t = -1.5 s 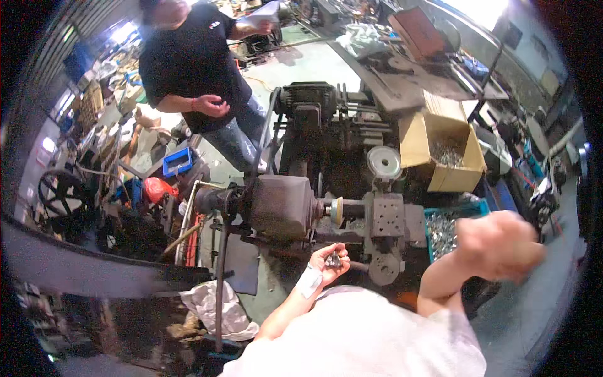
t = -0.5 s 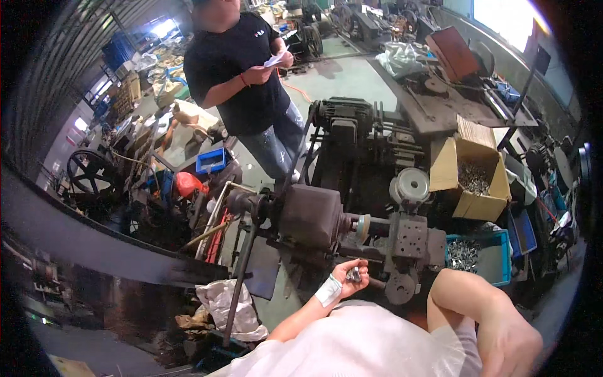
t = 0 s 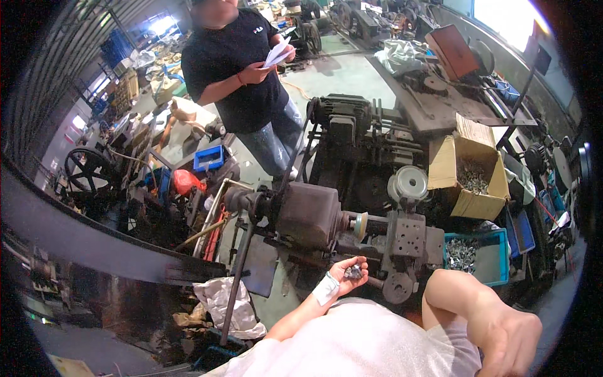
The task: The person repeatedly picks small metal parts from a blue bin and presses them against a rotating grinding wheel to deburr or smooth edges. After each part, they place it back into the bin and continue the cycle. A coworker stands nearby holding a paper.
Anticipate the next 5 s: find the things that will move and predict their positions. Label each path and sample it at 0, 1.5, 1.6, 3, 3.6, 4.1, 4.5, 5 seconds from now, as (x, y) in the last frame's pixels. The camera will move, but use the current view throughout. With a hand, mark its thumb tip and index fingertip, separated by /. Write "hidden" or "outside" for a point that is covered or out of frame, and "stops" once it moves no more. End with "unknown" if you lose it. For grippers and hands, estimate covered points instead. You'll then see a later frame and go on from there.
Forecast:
handful of small metal parts: (353, 272) (371, 263) (371, 263) (355, 276) (356, 278) (357, 277) (353, 278) (362, 262)
left hand: (354, 258)/(361, 259) (370, 268)/(372, 264) (372, 269)/(373, 264) (360, 260)/(372, 253) (362, 261)/(372, 262) (356, 256)/(368, 262) (358, 261)/(366, 265) (363, 264)/(364, 261)

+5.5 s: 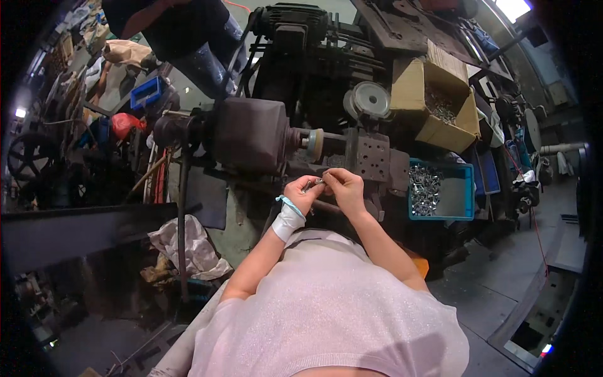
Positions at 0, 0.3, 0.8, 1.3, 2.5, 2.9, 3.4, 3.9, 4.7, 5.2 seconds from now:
handful of small metal parts: (318, 183) (318, 176) (315, 166) (312, 166) (314, 166) (314, 165) (310, 186) (315, 179) (313, 166) (319, 172)
left hand: (322, 186)/(321, 182) (323, 177)/(323, 180) (319, 169)/(318, 170) (321, 166)/(319, 166) (320, 169)/(318, 171) (320, 166)/(319, 169) (301, 164)/(309, 170) (318, 178)/(319, 177) (318, 163)/(317, 166) (314, 170)/(318, 177)
right hand: (327, 176)/(325, 174) (326, 168)/(325, 169) (324, 158)/(324, 158) (325, 156)/(324, 157) (324, 160)/(324, 159) (323, 159)/(323, 158) (315, 190)/(316, 183) (328, 170)/(328, 169) (324, 156)/(322, 158) (328, 161)/(324, 159)

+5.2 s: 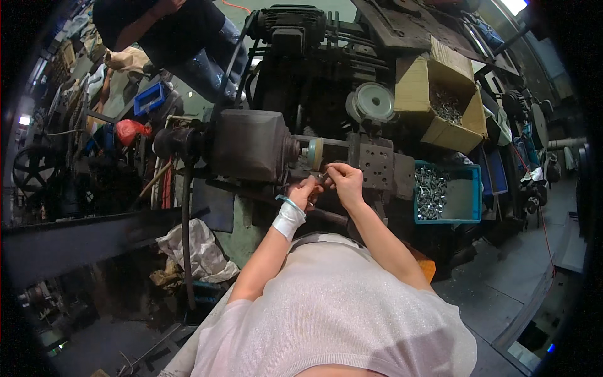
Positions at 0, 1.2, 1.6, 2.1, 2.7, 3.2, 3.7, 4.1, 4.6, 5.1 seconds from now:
handful of small metal parts: (320, 180) (316, 173) (335, 187) (326, 192) (324, 182) (325, 182) (320, 176) (318, 173) (319, 173) (320, 182)
left hand: (315, 179)/(320, 185) (322, 175)/(322, 173) (318, 184)/(325, 180) (323, 185)/(329, 180) (325, 188)/(325, 186) (325, 188)/(325, 188) (321, 180)/(321, 180) (319, 175)/(320, 176) (318, 175)/(319, 176) (317, 181)/(317, 185)
right hand: (329, 169)/(326, 167) (326, 165)/(324, 164) (349, 171)/(344, 178) (325, 190)/(322, 189) (329, 178)/(330, 178) (330, 177)/(329, 177) (327, 170)/(327, 169) (325, 167)/(325, 165) (324, 165)/(324, 164) (327, 175)/(325, 173)

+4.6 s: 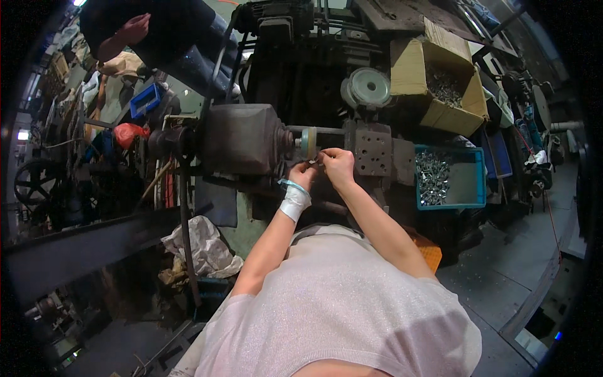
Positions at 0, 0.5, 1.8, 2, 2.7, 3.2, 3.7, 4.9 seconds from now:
handful of small metal parts: (316, 162) (317, 171) (307, 186) (310, 184) (317, 166) (315, 162) stops
left hand: (315, 165)/(316, 165) (314, 170)/(314, 174) (298, 167)/(312, 172) (301, 166)/(313, 170) (316, 171)/(314, 170) (315, 165)/(315, 168) stops
right hand: (320, 154)/(321, 153) (324, 164)/(322, 162) (320, 180)/(321, 181) (313, 186)/(313, 180) (323, 166)/(324, 162) (322, 154)/(323, 153) stops

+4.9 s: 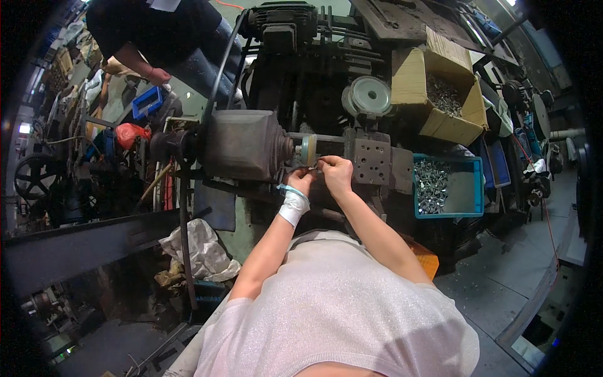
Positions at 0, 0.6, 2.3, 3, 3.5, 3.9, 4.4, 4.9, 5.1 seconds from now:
handful of small metal parts: (315, 168) (336, 188) (317, 171) (316, 177) (314, 170) (315, 171) (340, 183) (317, 194) (316, 188)
left hand: (313, 172)/(313, 171) (310, 181)/(316, 179) (312, 168)/(314, 172) (311, 178)/(315, 182) (313, 171)/(315, 175) (314, 169)/(314, 172) (313, 185)/(315, 176) (319, 194)/(311, 181) (317, 194)/(312, 186)
right hand: (321, 163)/(320, 160) (337, 168)/(338, 173) (320, 162)/(320, 160) (322, 173)/(320, 170) (321, 164)/(321, 162) (319, 162)/(319, 160) (341, 165)/(337, 169) (319, 188)/(320, 189) (322, 181)/(321, 182)

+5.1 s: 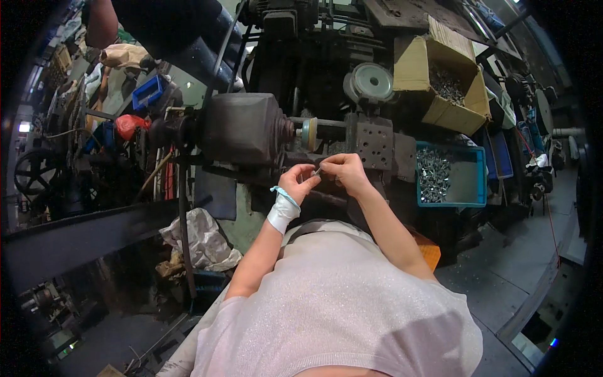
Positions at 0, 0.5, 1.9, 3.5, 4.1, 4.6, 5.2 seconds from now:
handful of small metal parts: (318, 172) (317, 156) (318, 158) (323, 184) (321, 168) (322, 161) (320, 158)
left hand: (318, 178)/(314, 170) (317, 159)/(318, 163) (316, 162)/(316, 165) (309, 164)/(314, 163) (319, 170)/(320, 172) (316, 158)/(318, 160) (315, 155)/(317, 157)
right hand: (323, 165)/(323, 166) (324, 151)/(324, 152) (324, 155)/(323, 153) (317, 175)/(316, 175) (325, 157)/(325, 159) (323, 147)/(322, 152) (322, 145)/(321, 150)

